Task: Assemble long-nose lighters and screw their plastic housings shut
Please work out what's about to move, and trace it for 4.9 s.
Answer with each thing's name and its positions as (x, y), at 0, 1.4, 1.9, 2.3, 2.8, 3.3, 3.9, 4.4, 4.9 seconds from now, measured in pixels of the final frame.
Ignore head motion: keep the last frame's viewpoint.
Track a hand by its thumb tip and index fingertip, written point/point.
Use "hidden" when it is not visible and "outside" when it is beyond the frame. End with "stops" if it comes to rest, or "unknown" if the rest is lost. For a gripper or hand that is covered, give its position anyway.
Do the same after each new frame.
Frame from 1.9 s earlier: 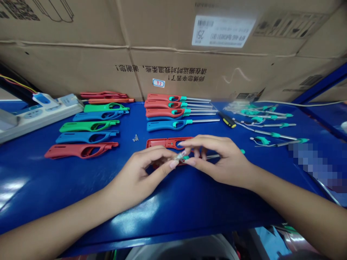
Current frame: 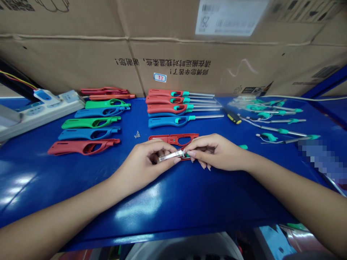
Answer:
right hand: (188, 155)/(182, 157) (188, 153)/(190, 157) (188, 154)/(189, 157) (187, 155)/(188, 158) (187, 155)/(187, 160) (184, 156)/(186, 161) (184, 155)/(190, 158) (184, 156)/(188, 160) (185, 156)/(187, 159)

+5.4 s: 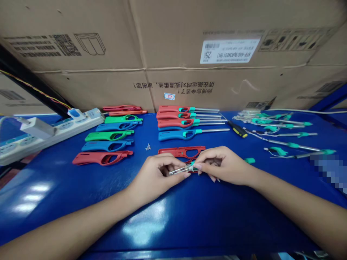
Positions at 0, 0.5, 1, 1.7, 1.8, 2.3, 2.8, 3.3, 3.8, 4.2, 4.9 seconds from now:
red housing base half: (192, 170) (192, 170) (192, 170) (192, 170) (192, 170) (192, 170) (192, 170) (192, 170) (192, 170) (183, 168) (184, 166)
left hand: (190, 174)/(190, 170) (189, 173)/(189, 170) (191, 176)/(192, 171) (190, 172)/(190, 170) (190, 172)/(190, 170) (190, 173)/(189, 171) (191, 172)/(191, 170) (180, 171)/(182, 162) (179, 172)/(181, 166) (179, 171)/(184, 171) (181, 170)/(182, 170)
right hand: (193, 168)/(196, 172) (194, 167)/(195, 170) (192, 171)/(198, 173) (194, 165)/(198, 169) (193, 165)/(198, 169) (192, 163)/(195, 167) (193, 165)/(198, 168) (196, 154)/(192, 153) (196, 153)/(192, 152) (198, 173)/(186, 165) (198, 174)/(188, 168)

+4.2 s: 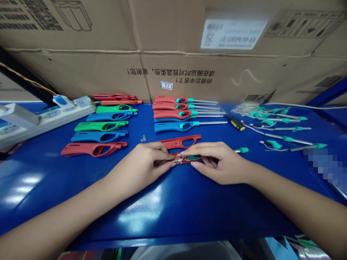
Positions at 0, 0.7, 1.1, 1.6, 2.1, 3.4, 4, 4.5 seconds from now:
clear lighter fuel tank: (169, 161) (172, 161) (173, 160) (174, 159) (177, 157) hidden hidden (176, 162)
left hand: (175, 163)/(180, 163) (177, 162)/(178, 162) (177, 163)/(180, 161) (175, 161)/(177, 158) (179, 173)/(193, 162) (179, 169)/(194, 162) stops
right hand: (194, 165)/(182, 156) (194, 166)/(185, 160) (194, 158)/(192, 158) (199, 158)/(196, 158) (202, 156)/(199, 159) unknown

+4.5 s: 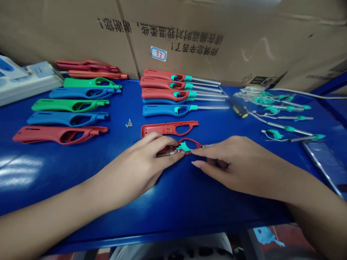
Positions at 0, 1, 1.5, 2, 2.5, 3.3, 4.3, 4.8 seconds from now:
right hand: (198, 164)/(198, 167) (198, 167)/(200, 169) (197, 164)/(197, 166) (196, 167)/(196, 169) (194, 164)/(196, 169) (194, 164)/(201, 174) (198, 168)/(198, 164) (199, 168)/(196, 159)

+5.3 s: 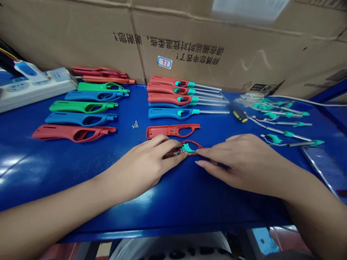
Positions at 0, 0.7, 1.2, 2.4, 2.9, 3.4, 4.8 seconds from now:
red housing cover half: (172, 131) (178, 132) (181, 134) (176, 150) (177, 150) (177, 145) (178, 150)
metal nozzle assembly with green fittings: (213, 150) (212, 151) (212, 151) (219, 147) (219, 146) (222, 146) hidden
left hand: (173, 164)/(189, 154) (174, 162)/(186, 155) (170, 147)/(183, 134) (171, 158)/(175, 149) (170, 159)/(174, 151) (172, 154)/(173, 145) (179, 163)/(169, 155)

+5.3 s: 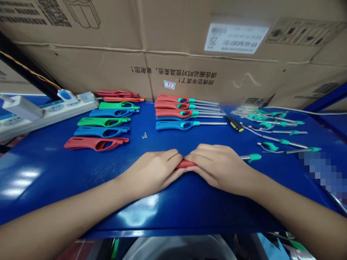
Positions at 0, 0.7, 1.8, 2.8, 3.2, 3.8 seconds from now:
red housing cover half: (183, 163) (181, 157) (171, 152) (172, 157) (179, 154) (180, 154)
red housing base half: (183, 167) (181, 160) (171, 156) (172, 161) (179, 159) (180, 159)
metal nozzle assembly with green fittings: (230, 159) (219, 149) (213, 147) (213, 153) (221, 149) (223, 150)
left hand: (187, 168)/(179, 165) (180, 163)/(176, 160) (174, 157)/(177, 147) (174, 161)/(174, 157) (176, 161)/(180, 150) (176, 159)/(179, 152)
right hand: (190, 167)/(188, 162) (194, 155)/(196, 155) (198, 151)/(194, 147) (196, 156)/(196, 156) (205, 153)/(208, 151) (206, 153)/(213, 156)

